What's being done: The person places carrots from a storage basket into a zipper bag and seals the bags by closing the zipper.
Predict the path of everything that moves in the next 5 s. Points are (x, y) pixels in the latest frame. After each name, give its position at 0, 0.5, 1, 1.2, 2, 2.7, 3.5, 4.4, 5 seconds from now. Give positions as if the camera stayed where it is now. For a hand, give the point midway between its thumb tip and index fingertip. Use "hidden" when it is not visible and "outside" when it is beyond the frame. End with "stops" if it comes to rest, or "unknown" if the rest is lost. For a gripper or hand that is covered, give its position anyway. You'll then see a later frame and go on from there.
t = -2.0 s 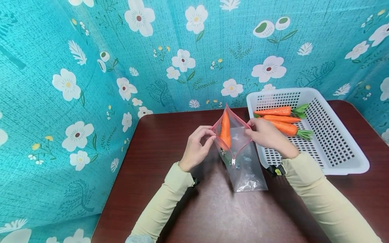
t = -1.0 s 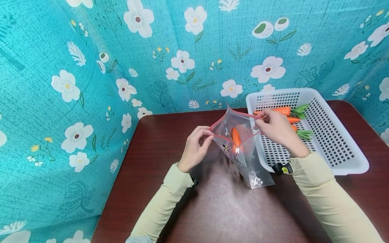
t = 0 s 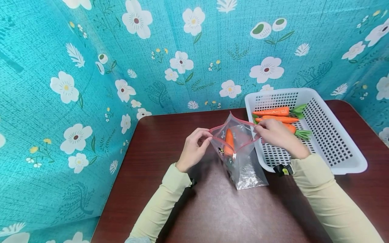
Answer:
orange carrot with green leaves: (289, 128) (289, 128) (289, 128) (289, 128) (289, 128) (289, 128) (289, 128) (289, 128) (277, 125)
right hand: (259, 130) (258, 133) (257, 132) (257, 132) (265, 123) (281, 108) (287, 110) unknown

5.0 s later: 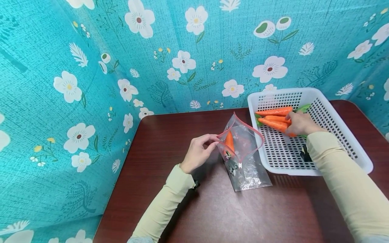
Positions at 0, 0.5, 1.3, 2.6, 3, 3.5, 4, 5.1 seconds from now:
orange carrot with green leaves: (281, 126) (280, 126) (280, 126) (281, 125) (281, 125) (280, 122) (277, 118) (276, 110)
right hand: (290, 127) (290, 127) (290, 127) (291, 127) (290, 127) (290, 126) (283, 123) (283, 115)

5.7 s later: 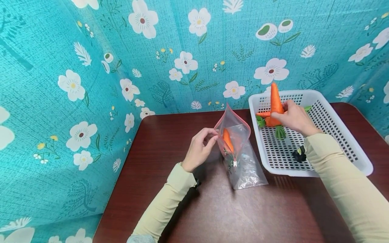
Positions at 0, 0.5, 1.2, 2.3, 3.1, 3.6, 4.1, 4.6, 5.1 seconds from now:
orange carrot with green leaves: (276, 105) (274, 101) (272, 96) (261, 95) (247, 103) (241, 108) (238, 112) (237, 116) (236, 121)
right hand: (281, 110) (278, 104) (275, 99) (264, 98) (249, 107) (244, 114) (242, 118) (239, 121) (237, 126)

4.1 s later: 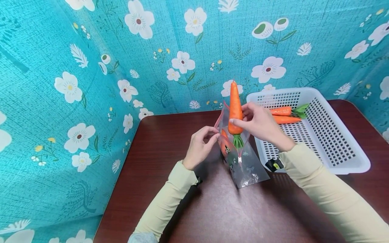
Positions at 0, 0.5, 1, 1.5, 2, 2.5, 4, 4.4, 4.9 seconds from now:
clear zipper bag with red rim: (239, 151) (238, 151) (239, 149) (237, 147) (237, 146) (237, 143) (236, 140) (235, 144) (236, 147)
orange carrot with green leaves: (235, 111) (234, 114) (233, 120) (228, 142) (228, 143) (231, 138) (233, 140) (229, 146) (230, 150)
left hand: (223, 134) (219, 130) (219, 131) (219, 133) (219, 133) (220, 131) (214, 124) (216, 129) (220, 133)
right hand: (239, 117) (237, 120) (234, 125) (239, 124) (247, 118) (250, 117) (264, 112) (263, 121) (261, 129)

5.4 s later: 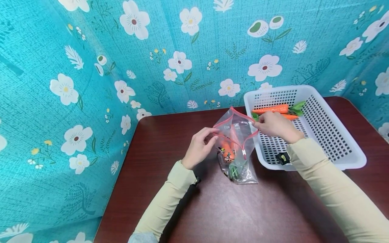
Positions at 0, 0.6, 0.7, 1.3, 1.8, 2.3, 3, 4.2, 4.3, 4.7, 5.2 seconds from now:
orange carrot with green leaves: (288, 117) (288, 117) (288, 117) (288, 117) (288, 117) (288, 117) (273, 120) (277, 125) (277, 125) (277, 123) (278, 122)
right hand: (260, 129) (261, 126) (262, 125) (271, 108) (270, 109) (269, 116) (270, 118) (271, 125) (271, 124) (273, 121) (272, 119)

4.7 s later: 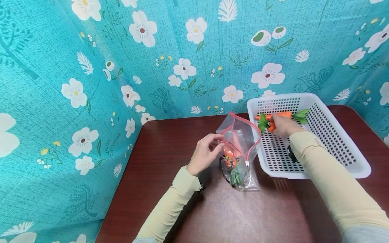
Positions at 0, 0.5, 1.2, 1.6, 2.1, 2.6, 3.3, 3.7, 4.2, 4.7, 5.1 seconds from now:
orange carrot with green leaves: (276, 128) (276, 127) (276, 126) (278, 126) (277, 125) (273, 123) (268, 118) (265, 114) (262, 110) (258, 110) (256, 111)
right hand: (276, 127) (275, 125) (272, 120) (271, 118) (273, 115) (274, 109) (268, 101) (267, 98) (266, 92) (259, 92) (255, 93)

